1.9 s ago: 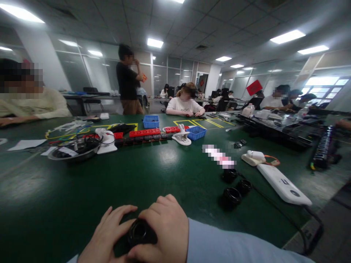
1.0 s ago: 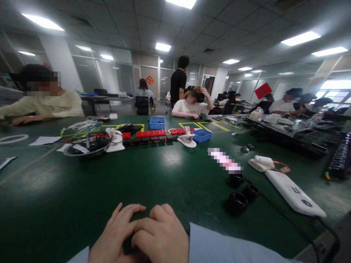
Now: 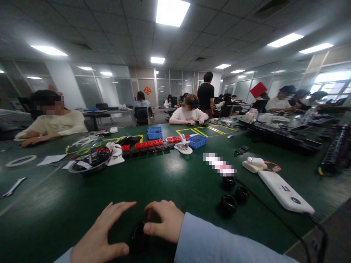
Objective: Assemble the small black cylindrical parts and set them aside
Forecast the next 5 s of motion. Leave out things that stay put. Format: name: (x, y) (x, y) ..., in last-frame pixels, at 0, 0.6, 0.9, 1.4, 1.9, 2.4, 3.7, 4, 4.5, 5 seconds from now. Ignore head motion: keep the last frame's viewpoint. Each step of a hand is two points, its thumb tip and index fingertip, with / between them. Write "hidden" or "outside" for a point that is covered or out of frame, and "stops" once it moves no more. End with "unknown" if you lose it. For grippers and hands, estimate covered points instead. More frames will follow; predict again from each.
black cylindrical inner barrel: (139, 233) (143, 233) (142, 230) (142, 226) (143, 232) (147, 229) (139, 226) (142, 226) (144, 214) (143, 213)
black cylindrical outer ring: (138, 242) (150, 235) (150, 232) (151, 226) (150, 234) (154, 229) (148, 223) (151, 224) (151, 214) (151, 217)
left hand: (127, 242)/(133, 205) (136, 244)/(152, 229) (148, 223)/(139, 227) (149, 229)/(133, 232) (131, 236)/(152, 231) (138, 241)/(145, 228) (129, 245)/(153, 219) (128, 235)/(156, 223) (152, 218)/(138, 214) (153, 211)/(137, 215)
right hand: (139, 233)/(143, 211) (141, 259)/(142, 232) (139, 259)/(143, 230) (142, 255)/(144, 228) (144, 254)/(140, 230) (142, 254)/(146, 232) (143, 239)/(139, 215) (144, 242)/(137, 219) (138, 240)/(140, 212) (138, 236)/(137, 214)

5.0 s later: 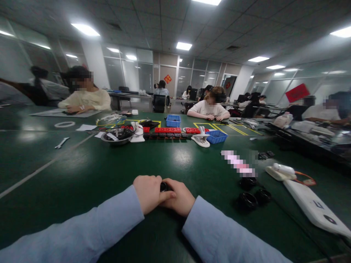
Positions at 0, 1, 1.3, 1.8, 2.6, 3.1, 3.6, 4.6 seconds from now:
left hand: (174, 187)/(158, 188) (158, 201)/(172, 191) (165, 201)/(163, 190) (175, 190)/(156, 187) (158, 198)/(172, 191) (168, 196)/(162, 187) (164, 200)/(175, 191) (172, 192)/(163, 184)
right hand: (158, 204)/(158, 186) (164, 209)/(159, 193) (162, 211)/(165, 196) (163, 211)/(164, 196) (163, 210)/(161, 195) (163, 210)/(164, 198) (164, 215)/(165, 202) (163, 206)/(168, 195)

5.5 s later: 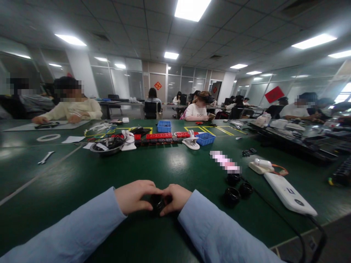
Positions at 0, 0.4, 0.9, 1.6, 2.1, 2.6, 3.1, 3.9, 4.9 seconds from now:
black cylindrical inner barrel: (157, 201) (157, 196) (155, 192) (156, 205) (157, 196) (155, 193) (156, 204) (156, 195) (155, 203)
black cylindrical outer ring: (162, 206) (164, 199) (163, 195) (162, 207) (164, 199) (163, 195) (162, 206) hidden (161, 205)
left hand: (150, 208)/(165, 196) (162, 204)/(153, 194) (164, 195)/(150, 188) (153, 213)/(164, 203) (163, 199)/(153, 194) (166, 193)/(153, 191) (148, 207)/(167, 201) (165, 197)/(152, 194) (150, 207)/(165, 201)
right hand: (161, 218)/(160, 206) (158, 215)/(160, 201) (155, 211)/(160, 197) (160, 221)/(157, 207) (157, 217)/(159, 205) (154, 214)/(151, 196) (158, 220)/(152, 203) (153, 218)/(158, 200) (156, 220)/(150, 202)

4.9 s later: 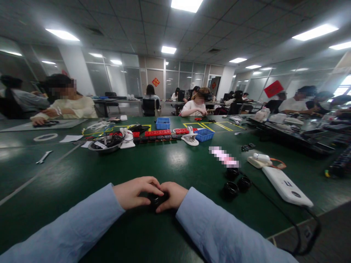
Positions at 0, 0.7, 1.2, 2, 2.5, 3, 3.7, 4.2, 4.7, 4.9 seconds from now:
black cylindrical inner barrel: (155, 199) (155, 190) (156, 198) (155, 191) (155, 199) (154, 190) (155, 196) (154, 192) stops
black cylindrical outer ring: (161, 201) (162, 201) (162, 202) (162, 202) (161, 202) (161, 193) (161, 199) (161, 195) stops
left hand: (150, 203)/(165, 197) (166, 194)/(152, 189) (152, 201)/(165, 197) (164, 194)/(154, 190) (145, 204)/(164, 196) (162, 195)/(153, 190) (152, 202)/(161, 192) (163, 197)/(154, 187) (153, 200)/(162, 195) (159, 196)/(155, 192)

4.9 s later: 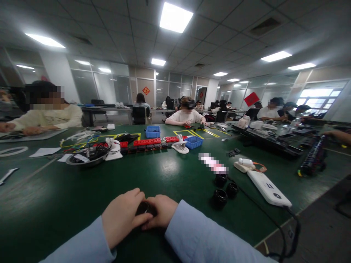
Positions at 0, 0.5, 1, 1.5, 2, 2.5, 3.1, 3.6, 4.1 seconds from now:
black cylindrical inner barrel: (144, 209) (139, 207) (139, 198) (140, 207) (142, 215) (137, 215) stops
black cylindrical outer ring: (151, 212) (149, 213) (145, 216) (141, 210) (158, 188) (159, 200) (156, 207) stops
left hand: (147, 212)/(143, 208) (141, 217)/(145, 201) (137, 210)/(145, 191) (136, 234)/(141, 189) (141, 230)/(145, 210) (135, 225)/(144, 210) (134, 224)/(144, 209) (141, 226)/(144, 204) (144, 223)/(144, 209)
right hand: (141, 234)/(142, 210) (141, 234)/(141, 212) (143, 234)/(142, 210) (137, 230)/(140, 194) (153, 191)/(152, 181) (155, 209)/(154, 187) (147, 223)/(151, 188) (152, 200)/(153, 189) (150, 203)/(152, 194)

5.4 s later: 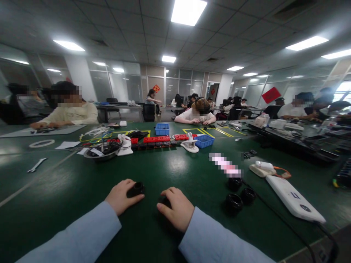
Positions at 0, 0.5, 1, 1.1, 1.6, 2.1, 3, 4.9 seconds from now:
black cylindrical inner barrel: (136, 190) (83, 176) (57, 182) (57, 181) (57, 181) (57, 181) (57, 181) hidden
black cylindrical outer ring: (165, 202) (166, 206) (166, 205) (166, 205) (165, 205) (166, 209) (167, 217) (59, 174)
left hand: (143, 194)/(139, 188) (96, 173)/(83, 177) (73, 175)/(60, 183) (70, 176)/(53, 184) (76, 169)/(40, 163) (175, 257)/(164, 210) (175, 229)/(176, 207) (72, 173)/(57, 171)
right hand: (158, 204)/(160, 196) (158, 209)/(160, 199) (158, 206)/(160, 200) (158, 206)/(160, 199) (158, 205)/(160, 200) (165, 189)/(166, 180) (166, 188)/(167, 177) (160, 197)/(161, 192)

